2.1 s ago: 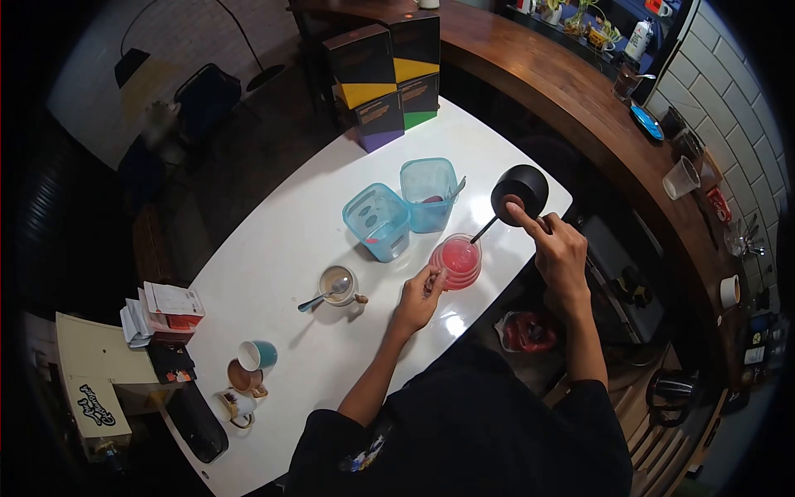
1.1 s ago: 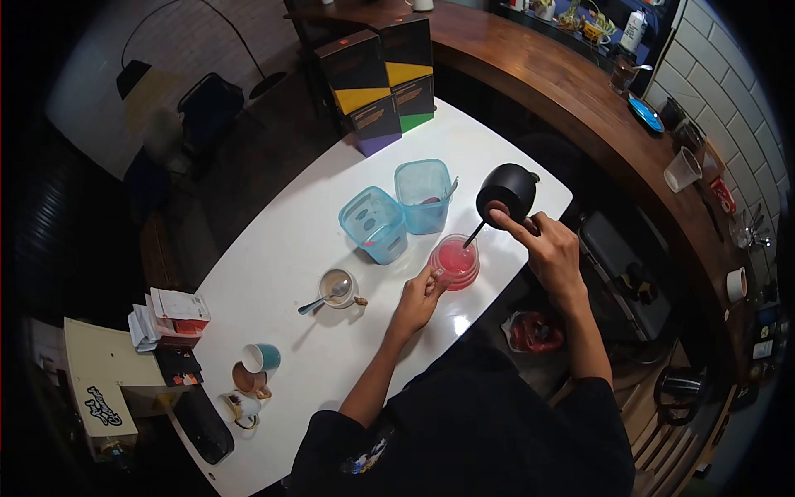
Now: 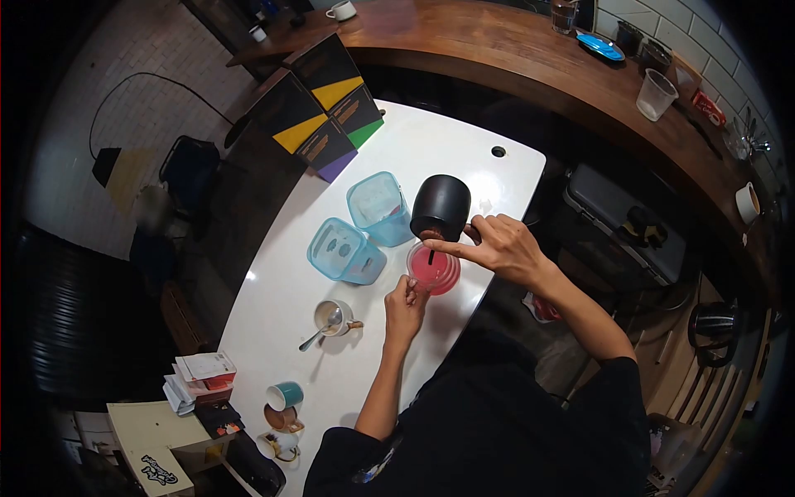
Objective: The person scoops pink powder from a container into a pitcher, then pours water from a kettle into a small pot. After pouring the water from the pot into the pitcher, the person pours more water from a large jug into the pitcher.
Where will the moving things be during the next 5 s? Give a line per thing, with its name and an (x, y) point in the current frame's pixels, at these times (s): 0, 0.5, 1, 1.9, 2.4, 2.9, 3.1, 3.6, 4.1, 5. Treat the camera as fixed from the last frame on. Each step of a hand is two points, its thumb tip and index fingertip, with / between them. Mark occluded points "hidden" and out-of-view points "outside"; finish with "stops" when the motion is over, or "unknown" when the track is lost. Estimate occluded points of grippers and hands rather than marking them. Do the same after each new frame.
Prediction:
small black gooseneck kettle: (441, 206) (447, 206) (450, 205) (494, 199) (485, 198) (484, 196) (484, 196) (484, 196) (484, 196) (515, 213)
black kettle lid with wooden knob: (432, 234) (438, 234) (441, 231) (497, 184) (488, 187) (486, 186) (487, 185) (518, 171) (511, 173) (511, 173)
left hand: (429, 282)/(414, 291) (429, 281)/(415, 290) (429, 282)/(415, 290) (434, 279)/(417, 291) (434, 279)/(417, 291) (435, 280)/(418, 289) (436, 279)/(419, 290) (434, 281)/(419, 288) (437, 280)/(419, 289) (437, 321)/(421, 304)
right hand: (470, 232)/(428, 240) (476, 233)/(434, 234) (479, 236)/(436, 233) (507, 214)/(502, 173) (491, 213)/(499, 175) (489, 191)/(498, 175) (487, 191)/(494, 174) (514, 174)/(523, 161) (506, 194)/(513, 201) (524, 247)/(512, 253)

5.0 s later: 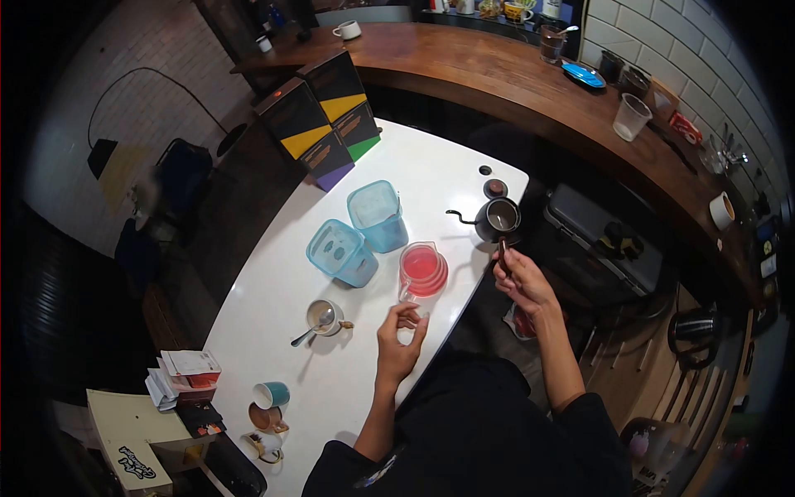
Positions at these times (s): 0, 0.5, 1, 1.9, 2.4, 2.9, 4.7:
small black gooseneck kettle: (499, 220) (524, 321) (572, 356) (638, 306) (659, 317) (666, 312) (675, 307)
steel and black electric kettle: (693, 331) (693, 331) (693, 331) (693, 331) (695, 330) (693, 331) (729, 326)
left hand: (427, 316)/(413, 300) (503, 351)/(516, 349) (556, 382)/(559, 383) (631, 316)/(627, 326) (652, 319)/(647, 331) (661, 317)/(654, 329) (669, 311)/(665, 322)
right hand: (507, 250)/(497, 256) (518, 358)/(503, 355) (554, 385)/(538, 383) (698, 355)/(713, 360) (699, 352)/(701, 353) (697, 353)/(699, 353) unknown

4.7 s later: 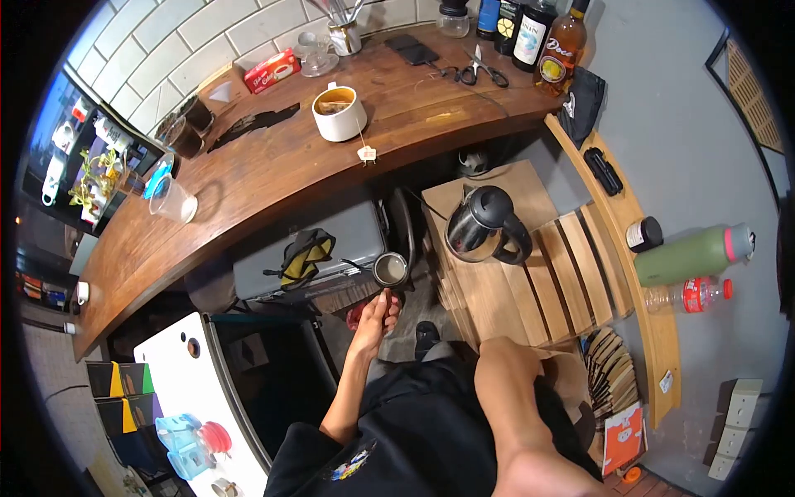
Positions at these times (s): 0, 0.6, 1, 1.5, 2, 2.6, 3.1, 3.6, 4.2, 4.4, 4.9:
small black gooseneck kettle: (391, 271) (405, 270) (410, 271) (403, 274) (397, 265) (391, 267) (392, 266) (385, 267) (372, 269) (358, 266) (306, 305)
steel and black electric kettle: (481, 222) (481, 222) (480, 221) (481, 221) (480, 223) (481, 223) (481, 222) (480, 223) (488, 217) (475, 229) (371, 331)
left hand: (383, 286)/(395, 295) (397, 288)/(407, 296) (402, 290)/(412, 297) (396, 292)/(406, 301) (388, 282)/(399, 291) (384, 284)/(395, 288) (384, 283)/(395, 291) (376, 287)/(388, 294) (355, 284)/(369, 294) (338, 281)/(353, 294) (290, 319)/(308, 332)

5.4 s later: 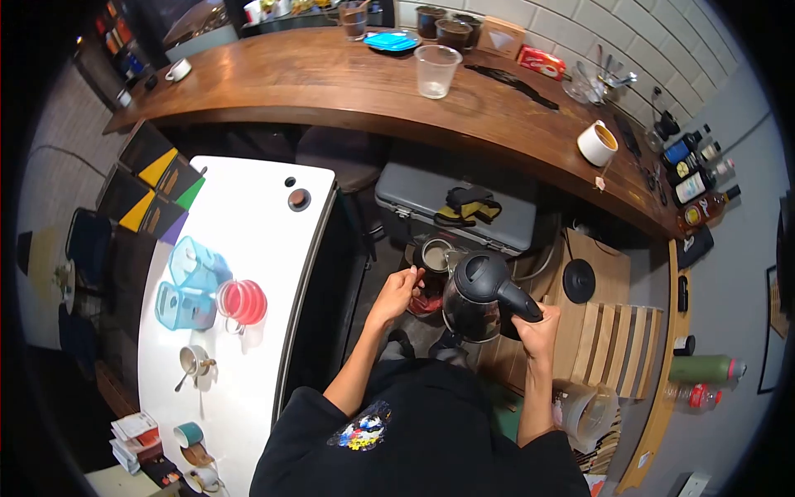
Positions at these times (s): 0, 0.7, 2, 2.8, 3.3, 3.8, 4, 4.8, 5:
small black gooseneck kettle: (435, 257) (418, 253) (418, 253) (421, 253) (423, 256) (429, 257) (431, 257) (445, 256) (449, 254)
steel and black electric kettle: (478, 296) (473, 286) (482, 281) (483, 282) (483, 284) (484, 287) (487, 287) (499, 279) (522, 278)
left hand: (416, 261)/(422, 284) (398, 257)/(404, 277) (395, 256)/(401, 277) (398, 257)/(405, 278) (400, 260)/(408, 282) (406, 261)/(414, 283) (409, 263)/(416, 285) (423, 261)/(432, 283) (428, 258)/(435, 280)
right hand: (515, 313)/(518, 315) (509, 297)/(512, 298) (515, 285)/(518, 278) (515, 286)/(519, 284) (515, 288)/(520, 284) (516, 291)/(521, 287) (518, 292)/(523, 288) (537, 297)/(540, 299) (554, 298)/(556, 296)

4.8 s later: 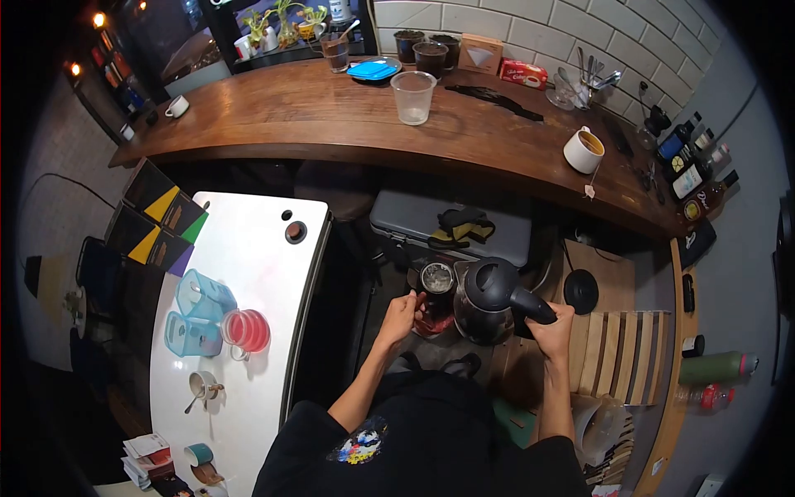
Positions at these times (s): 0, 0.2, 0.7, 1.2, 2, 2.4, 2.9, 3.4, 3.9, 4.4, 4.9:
small black gooseneck kettle: (436, 280) (440, 278) (457, 277) (470, 279) (473, 278) (472, 279) (441, 283) (355, 287) (293, 274) (259, 254) (253, 241)
black kettle lid with wooden knob: (294, 231) (294, 231) (294, 231) (294, 231) (294, 231) (294, 231) (294, 231) (294, 231) (294, 231) (296, 233) (253, 220)
steel and black electric kettle: (488, 299) (512, 296) (587, 287) (605, 287) (599, 286) (600, 285) (597, 290) (597, 290) (597, 290) hidden hidden
left hand: (414, 286)/(425, 307) (419, 282)/(427, 303) (435, 283)/(442, 305) (449, 283)/(456, 304) (453, 283)/(459, 304) (451, 284)/(457, 305) (418, 289)/(427, 311) (333, 300)/(351, 321) (278, 292)/(299, 303) (249, 270)/(270, 278) (246, 258)/(266, 262)
right hand: (528, 314)/(532, 316) (547, 314)/(548, 311) (601, 313)/(600, 313) (613, 306)/(615, 306) (602, 305)/(604, 304) (604, 304)/(601, 306) (602, 308)/(611, 320) (459, 254)/(461, 253) (313, 239)/(315, 232) (297, 237)/(294, 223) (255, 224)/(254, 210)

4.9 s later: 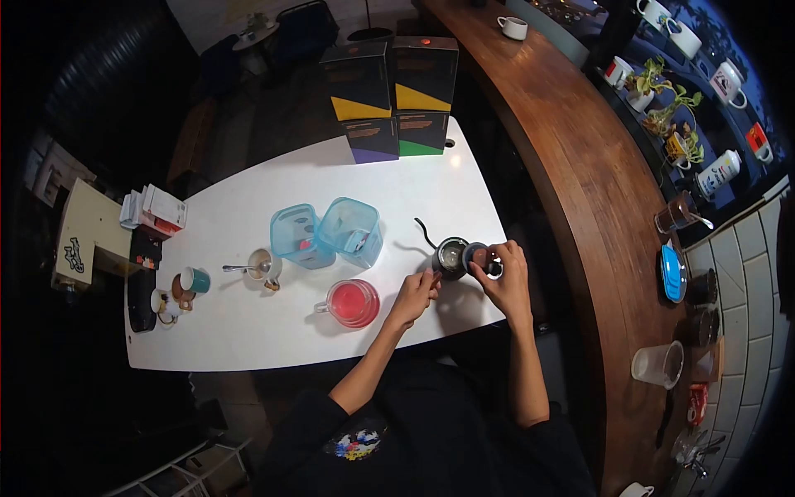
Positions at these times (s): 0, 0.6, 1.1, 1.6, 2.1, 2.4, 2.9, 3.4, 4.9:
small black gooseneck kettle: (452, 258) (452, 253) (452, 253) (452, 251) (452, 250) (455, 247) (450, 253) (416, 278) (415, 296)
black kettle lid with wooden knob: (477, 257) (463, 247) (460, 247) (457, 244) (458, 243) (461, 240) (457, 244) (422, 274) (417, 293)
left hand: (429, 262)/(437, 287) (435, 259)/(443, 280) (437, 259)/(444, 279) (420, 297)/(417, 292) (332, 324)/(310, 303) (358, 319)/(320, 278) (356, 319)/(333, 279) (360, 321)/(344, 279) (338, 323)/(332, 273)
right hand: (474, 263)/(488, 252) (456, 249)/(471, 243) (451, 251)/(467, 240) (445, 272)/(469, 239) (447, 282)/(469, 235) (462, 271)/(471, 228) (461, 274)/(466, 233) (428, 305)/(429, 262) (424, 330)/(422, 286)

